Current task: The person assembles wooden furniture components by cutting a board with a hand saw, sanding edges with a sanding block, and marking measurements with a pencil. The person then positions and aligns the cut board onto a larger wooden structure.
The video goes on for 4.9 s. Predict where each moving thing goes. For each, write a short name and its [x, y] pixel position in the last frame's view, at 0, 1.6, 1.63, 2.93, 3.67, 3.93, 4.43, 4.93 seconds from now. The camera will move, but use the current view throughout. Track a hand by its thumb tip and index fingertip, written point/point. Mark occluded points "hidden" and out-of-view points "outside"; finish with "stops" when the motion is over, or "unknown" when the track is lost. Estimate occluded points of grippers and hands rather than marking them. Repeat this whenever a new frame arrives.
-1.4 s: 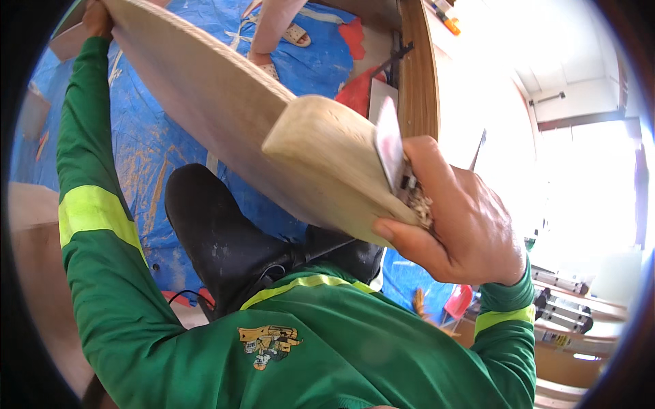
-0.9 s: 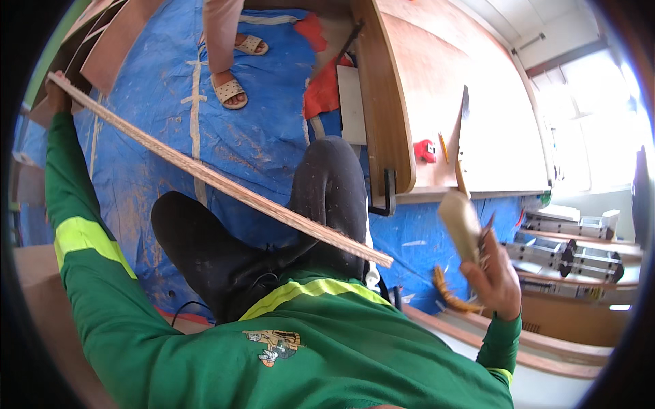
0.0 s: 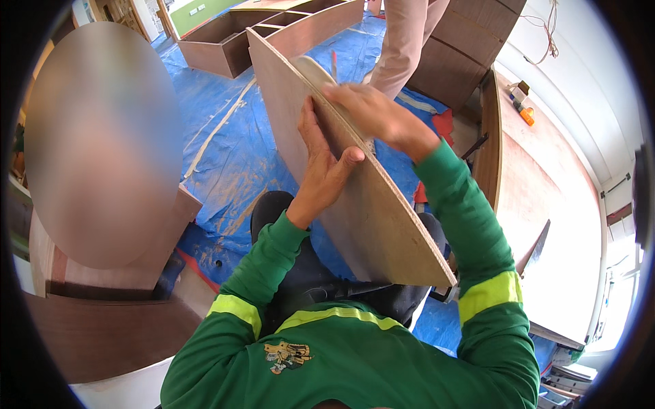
plywood board: [343, 184] [327, 174] [322, 174] [297, 214] [354, 167] [360, 149] [365, 150] [378, 174]
wooden hand plane: [333, 94] [506, 210] [501, 208] [410, 199] [338, 120] [280, 41] [300, 46] [323, 53]
left hand: [364, 157]/[304, 101] [396, 149]/[393, 142] [393, 148]/[390, 142] [249, 152]/[234, 118] [256, 37]/[265, 38] [264, 37]/[267, 36] [263, 33]/[266, 35] [279, 33]/[284, 35]
right hand: [345, 115]/[332, 102] [509, 216]/[500, 195] [504, 214]/[497, 192] [421, 198]/[396, 194] [336, 147]/[357, 118] [277, 46]/[302, 48] [252, 19]/[265, 21] [323, 64]/[340, 60]

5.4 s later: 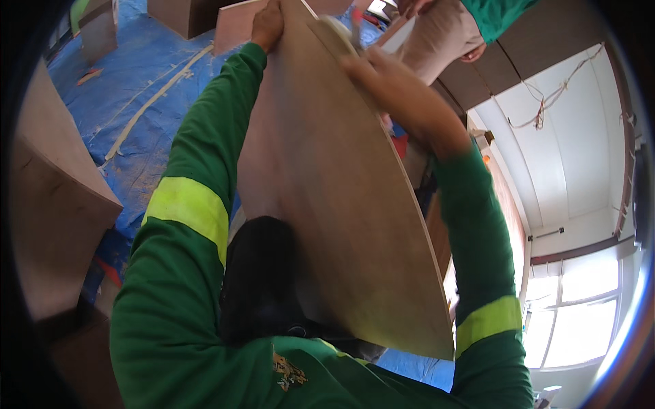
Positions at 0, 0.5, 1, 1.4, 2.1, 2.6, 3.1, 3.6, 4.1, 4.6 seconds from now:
plywood board: [338, 189] [338, 189] [324, 204] [316, 209] [301, 196] [321, 183] [307, 194] [298, 200] [280, 220] [335, 243]
wooden hand plane: [340, 43] outside [367, 124] [421, 313] [429, 297] outside [345, 109] [310, 60] [431, 374] [466, 355]
left hand: outside/[274, 4] outside/[274, 2] outside/[265, 4] outside outside/[244, 3] outside/[270, 5] outside/[252, 4] outside outside/[237, 0] [311, 29]/[317, 15]
right hand: [347, 64]/[361, 78] outside/[293, 9] [369, 167]/[389, 141] [414, 365]/[445, 314] [446, 322]/[417, 303] outside/[272, 2] [369, 143]/[348, 117] [322, 88]/[310, 74] [433, 406]/[441, 371] [478, 368]/[470, 352]

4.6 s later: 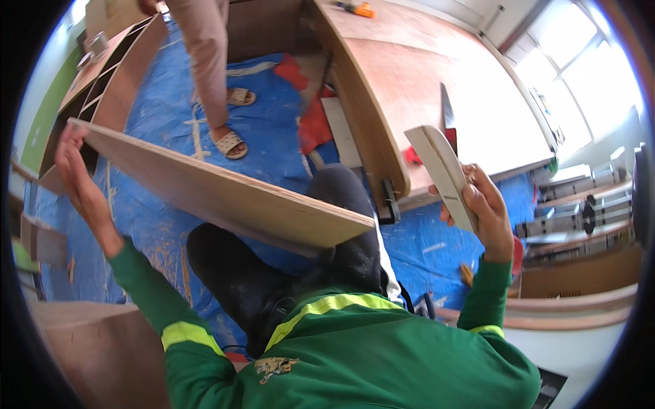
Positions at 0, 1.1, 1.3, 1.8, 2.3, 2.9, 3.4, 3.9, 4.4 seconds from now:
plywood board: [225, 194] [244, 191] [244, 185] [255, 113] [216, 125] [182, 239] [130, 117] outside hidden
wooden hand plane: [445, 179] [439, 270] [465, 236] [445, 163] [436, 166] stops
left hand: [69, 148]/[76, 126] [177, 120]/[186, 116] [187, 122]/[174, 122] [271, 126]/[238, 97] [200, 149]/[186, 117] [108, 209]/[114, 218] unknown
right hand: [471, 184]/[452, 170] [436, 266]/[434, 269] [464, 236]/[458, 239] [446, 174]/[457, 171] [422, 175]/[435, 167] [294, 306]/[292, 322] [466, 328]/[438, 345] [532, 254]/[503, 297] [600, 115]/[586, 116]

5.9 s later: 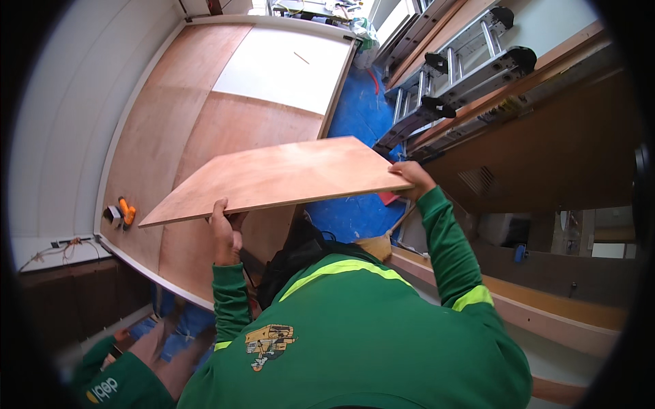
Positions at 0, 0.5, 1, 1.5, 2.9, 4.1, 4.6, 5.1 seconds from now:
plywood board: [281, 176] [279, 88] [284, 68] [280, 71] outside [247, 106] [262, 76] [288, 55]
yellow pencil: [301, 57] [301, 57] [301, 57] [301, 57] [301, 57] [317, 68] [317, 100] [324, 93]
left hand: [222, 198]/[229, 195] [236, 68]/[214, 61] [238, 42]/[214, 41] [246, 34]/[223, 32] [184, 41]/[172, 53] [189, 172]/[189, 194] [218, 146]/[217, 156] [251, 94]/[249, 94]
right hand: [388, 170]/[385, 176] [381, 56]/[363, 67] [385, 124]/[380, 134] [401, 164]/[401, 170] [320, 96]/[320, 106] [318, 76]/[321, 77] [310, 106]/[309, 118] [338, 83]/[336, 93]

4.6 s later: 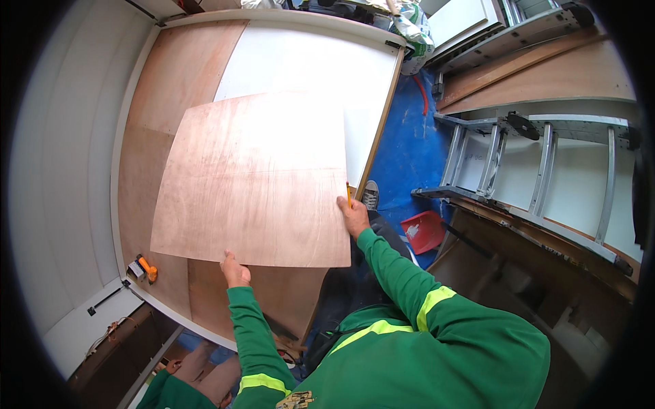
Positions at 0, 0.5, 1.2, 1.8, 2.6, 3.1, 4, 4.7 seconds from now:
plywood board: [261, 179] [302, 117] [305, 110] [300, 130] [300, 121] stops
yellow pencil: [349, 194] [361, 168] [373, 139] [374, 229] [380, 227] [400, 202] [395, 292] [383, 269]
left hand: [227, 247]/[228, 250] [254, 176]/[251, 171] [263, 158]/[261, 157] [260, 158]/[263, 168] [263, 164]/[250, 168] [240, 173]/[226, 170] [264, 163]/[253, 149] [301, 161]/[303, 142]
right hand: [339, 196]/[338, 207] [380, 146]/[376, 156] [369, 141]/[372, 152] [374, 241]/[381, 246] [388, 233]/[394, 239] [406, 213]/[410, 223] [402, 286]/[400, 286] [400, 257]/[400, 258]

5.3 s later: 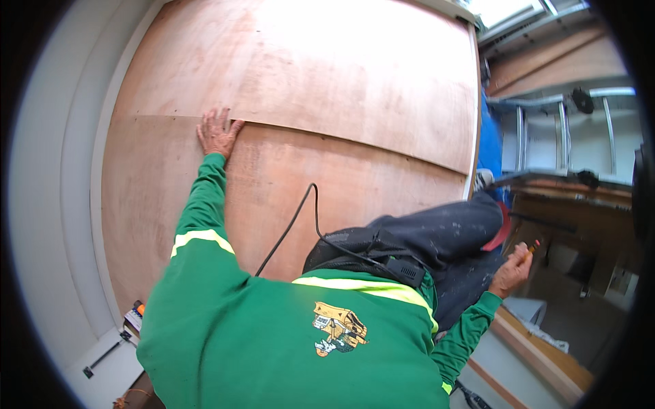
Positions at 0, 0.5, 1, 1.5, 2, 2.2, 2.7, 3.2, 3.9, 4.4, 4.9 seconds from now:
plywood board: [358, 77] [358, 70] [335, 70] [340, 73] [339, 82] [341, 83] [345, 94] [343, 96] [341, 86] stops
yellow pencil: [530, 252] [378, 151] [390, 143] [391, 139] [385, 140] [382, 139] [380, 140] [378, 138] [387, 143] [390, 144] [384, 141]
left hand: [242, 122]/[223, 107] [235, 95]/[231, 93] [244, 114]/[237, 101] [242, 111]/[236, 96] [240, 109]/[235, 92] [240, 109]/[234, 92] [241, 126]/[239, 92] [235, 116]/[238, 100] [228, 113]/[246, 103] [226, 113]/[245, 104] [233, 111]/[243, 104]
right hand: [518, 242]/[515, 244] [373, 156]/[394, 128] [389, 148]/[398, 129] [389, 146]/[398, 126] [385, 145]/[394, 128] [379, 144]/[393, 127] [377, 146]/[393, 128] [373, 145]/[392, 128] [385, 149]/[397, 130] [388, 149]/[398, 131] [378, 150]/[395, 130]

